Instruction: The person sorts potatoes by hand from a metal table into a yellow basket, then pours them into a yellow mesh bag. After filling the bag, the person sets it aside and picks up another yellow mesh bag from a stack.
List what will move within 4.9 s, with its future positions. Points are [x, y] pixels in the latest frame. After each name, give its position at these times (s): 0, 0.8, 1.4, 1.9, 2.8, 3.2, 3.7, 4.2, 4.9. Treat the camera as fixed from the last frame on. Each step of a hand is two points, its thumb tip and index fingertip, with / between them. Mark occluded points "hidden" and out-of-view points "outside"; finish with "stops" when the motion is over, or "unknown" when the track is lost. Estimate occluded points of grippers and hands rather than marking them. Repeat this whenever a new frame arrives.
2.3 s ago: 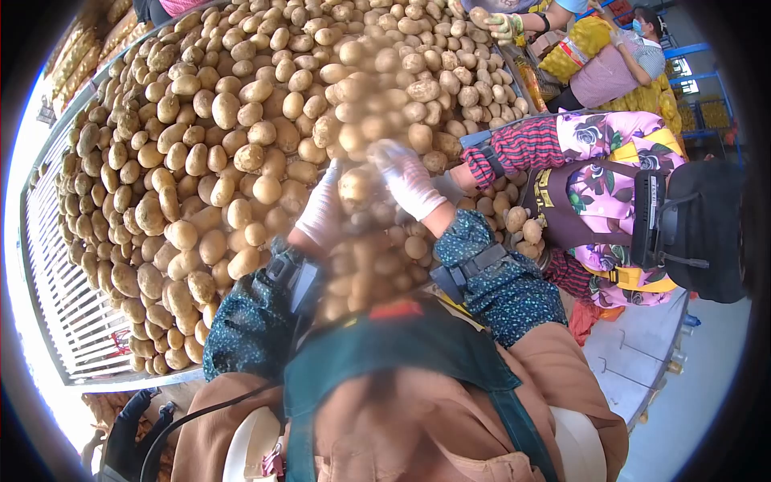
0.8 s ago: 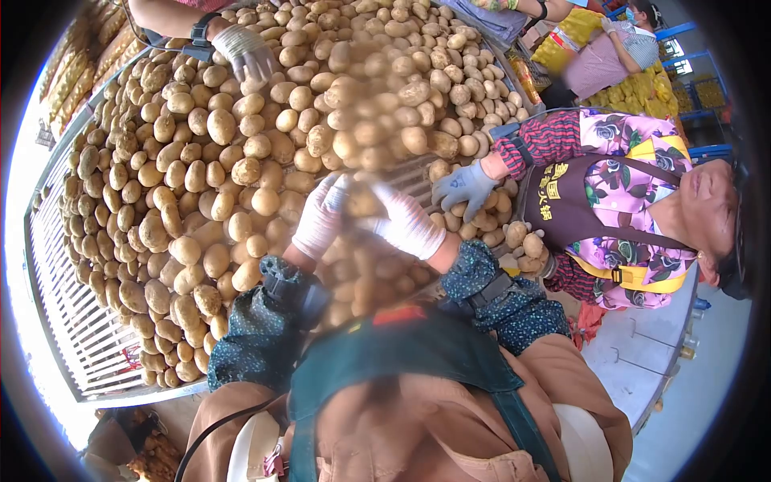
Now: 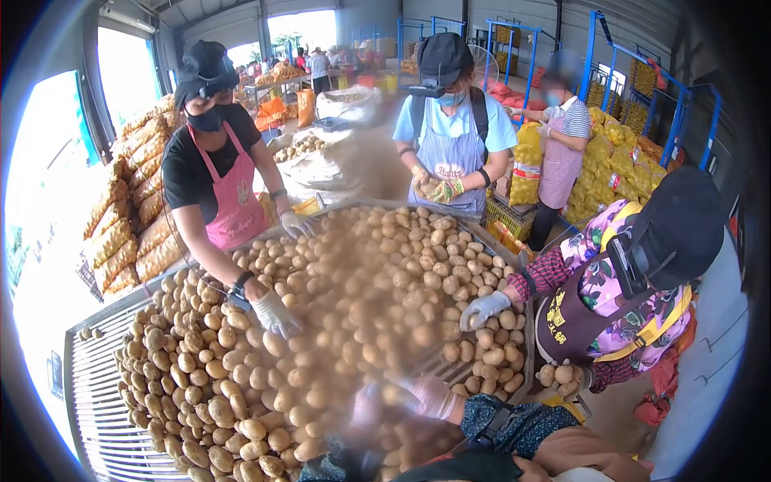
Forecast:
oval tan potato: [393, 393] [409, 386] [524, 422] hidden hidden hidden hidden hidden hidden
left hand: [381, 392]/[382, 381] [395, 386]/[399, 379] [398, 414]/[383, 396] [410, 412]/[394, 393] [410, 411]/[390, 394] [409, 410]/[391, 394] [404, 407]/[394, 394] [446, 390]/[456, 392] [462, 387]/[459, 381]
right hand: [394, 396]/[390, 384] [413, 400]/[405, 368] [517, 433]/[526, 413] [516, 410]/[518, 398] [445, 341]/[445, 319] [447, 353]/[443, 330] [455, 368]/[451, 338] [468, 395]/[456, 377] [469, 402]/[457, 383]

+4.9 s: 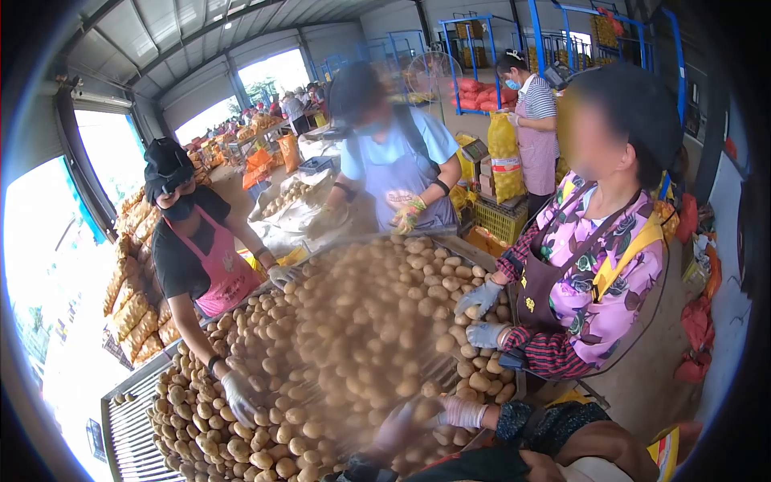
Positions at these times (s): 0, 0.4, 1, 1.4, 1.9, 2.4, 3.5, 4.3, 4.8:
blemished oblong potato: [425, 410] [422, 419] [457, 417] [541, 406] [574, 428] [569, 436] hidden hidden hidden
large oblong potato: hidden hidden hidden hidden hidden hidden hidden [357, 389] [354, 416]
left hand: [421, 410]/[424, 404] [412, 412]/[426, 412] [422, 429]/[419, 418] [408, 447]/[396, 427] [411, 444]/[397, 425] [408, 442]/[395, 424] [392, 341]/[375, 319] [341, 388]/[362, 382] [340, 416]/[359, 411]
right hand: [424, 425]/[417, 406] [421, 432]/[414, 407] [466, 416]/[455, 412] [544, 408]/[541, 402] [580, 416]/[576, 412] [572, 424]/[566, 425] [461, 399]/[462, 379] stops

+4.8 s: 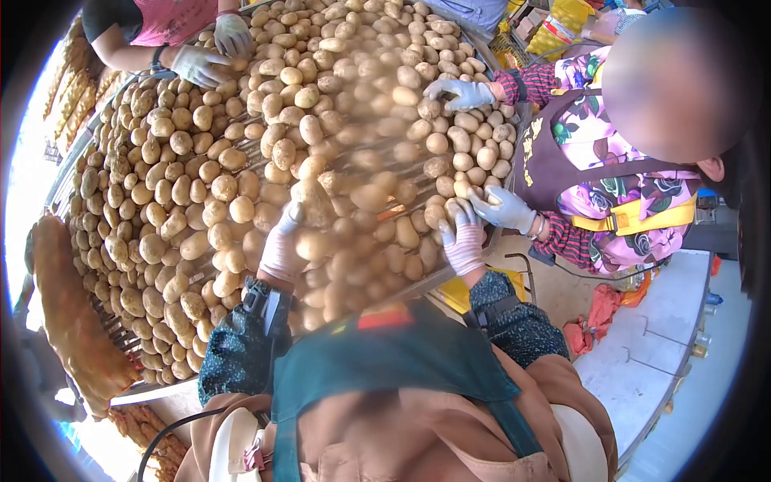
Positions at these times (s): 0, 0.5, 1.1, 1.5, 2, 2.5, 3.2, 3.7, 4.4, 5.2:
large oblong potato: [313, 202] [297, 234] [285, 243] [284, 248] [350, 235] [435, 246] [524, 309] hidden hidden hidden
smooth round potato: hidden hidden [364, 158] [369, 194] [380, 271] [449, 287] [521, 327] hidden hidden hidden
left hand: [294, 200]/[320, 195] [289, 237]/[307, 218] [285, 246]/[297, 232] [284, 261]/[294, 235] [295, 224]/[300, 201] [409, 233]/[425, 223] [299, 292]/[290, 280] [288, 251]/[277, 223] [240, 227]/[236, 217] [276, 230]/[300, 216]
right hand: [441, 222]/[454, 201] [353, 204]/[349, 183] [370, 168]/[377, 141] [364, 198]/[368, 183] [367, 252]/[339, 229] [464, 247]/[414, 248] [526, 305]/[520, 306] [452, 268]/[445, 252] [280, 226]/[292, 204] [367, 225]/[348, 218]

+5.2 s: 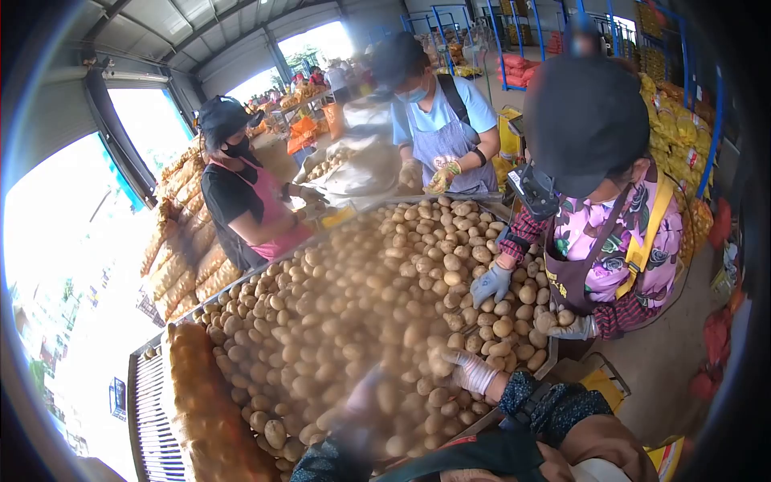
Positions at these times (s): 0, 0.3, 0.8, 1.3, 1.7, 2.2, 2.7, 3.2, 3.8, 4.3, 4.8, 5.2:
handful of potatoes: [441, 360] [468, 388] [508, 374] [525, 386] [541, 382] [604, 392] hidden hidden hidden hidden hidden hidden
pair of tan potatoes: hidden hidden hidden hidden hidden hidden hidden hidden hidden [318, 394] [321, 397] [398, 382]
left hand: [385, 367]/[401, 363] [450, 372]/[464, 372] [472, 376]/[479, 380] [496, 388]/[495, 379] [540, 367]/[526, 361] [458, 387]/[458, 384] [385, 430]/[373, 424] [373, 436]/[372, 424] [356, 407]/[351, 404] [306, 384]/[316, 374] [304, 394]/[322, 383] [388, 381]/[395, 369]
right hand: [443, 355]/[432, 357] [468, 396]/[457, 376] [522, 364]/[497, 365] [533, 376]/[510, 379] [546, 364]/[523, 375] [617, 375]/[599, 380] [597, 395]/[598, 396] [437, 410]/[426, 404] [414, 414]/[408, 407] [381, 416]/[366, 405] [379, 413]/[373, 402] [403, 381]/[388, 382]

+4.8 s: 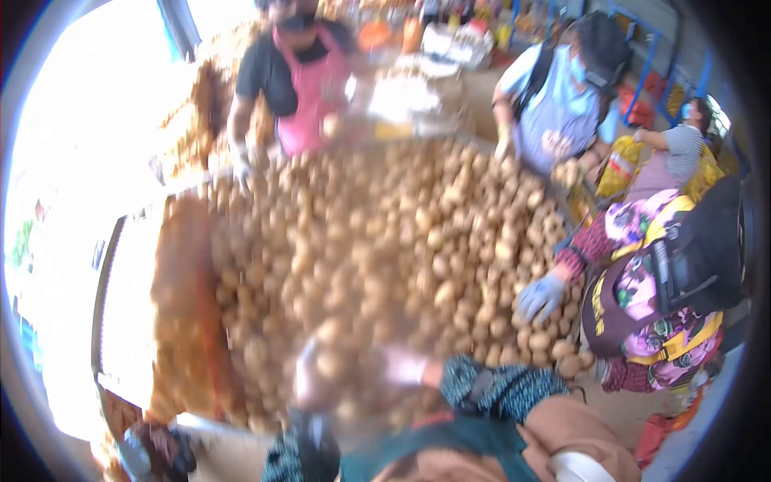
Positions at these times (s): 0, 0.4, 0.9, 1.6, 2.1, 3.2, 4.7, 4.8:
pair of tan potatoes: [331, 347] [424, 361] [547, 379] [569, 439] hidden hidden hidden hidden
round tan potato: hidden hidden [464, 372] [477, 385] [336, 417] hidden hidden hidden
pair of round potatoes: hidden hidden hidden hidden hidden hidden [522, 423] [537, 432]
pair of oval potatoes: hidden hidden hidden hidden hidden hidden [552, 426] [560, 441]
left hand: [314, 339]/[336, 329] [421, 362]/[429, 348] [477, 367]/[477, 356] [480, 368]/[485, 365] [331, 398]/[332, 393] [371, 391]/[365, 389] [532, 414]/[535, 405] [548, 423]/[551, 416]
right hand: [378, 374]/[374, 357] [431, 362]/[409, 352] [560, 363]/[535, 355] [582, 431]/[572, 430] [522, 398]/[521, 392] [417, 386]/[406, 372] [574, 417]/[558, 413] [580, 434]/[566, 428]

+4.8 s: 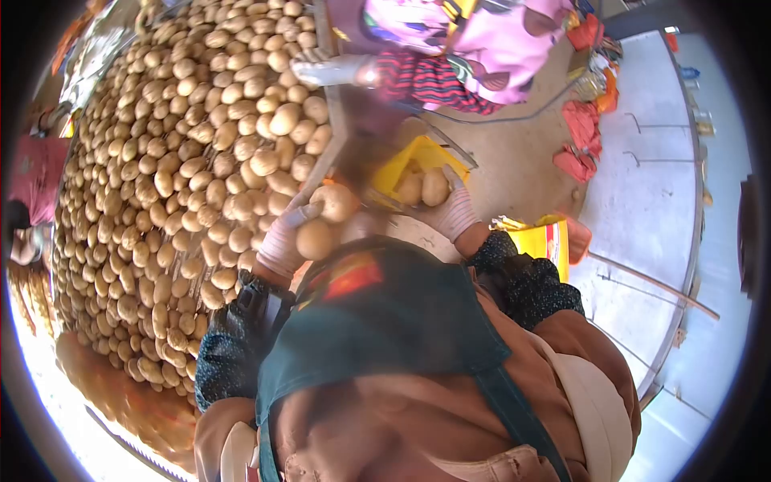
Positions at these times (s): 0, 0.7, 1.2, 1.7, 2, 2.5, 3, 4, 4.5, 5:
small tan potato: hidden hidden hidden [198, 317] [199, 315] [186, 327] [193, 326] [192, 327] [193, 325] [194, 320]
left hand: [318, 204]/[338, 182] [320, 189]/[327, 183] [214, 335]/[201, 329] [206, 316]/[190, 315] [203, 315]/[190, 311] [180, 331]/[182, 312] [184, 332]/[186, 312] [183, 332]/[186, 312] [184, 330]/[188, 312] [188, 326]/[191, 308]
right hand: [444, 164]/[417, 167] [460, 190]/[453, 189] [261, 266]/[251, 260] [203, 308]/[178, 305] [203, 285]/[180, 287] [154, 274]/[148, 272] [153, 294]/[140, 296] [179, 282]/[156, 279] [194, 280]/[170, 283] [192, 280]/[170, 276]

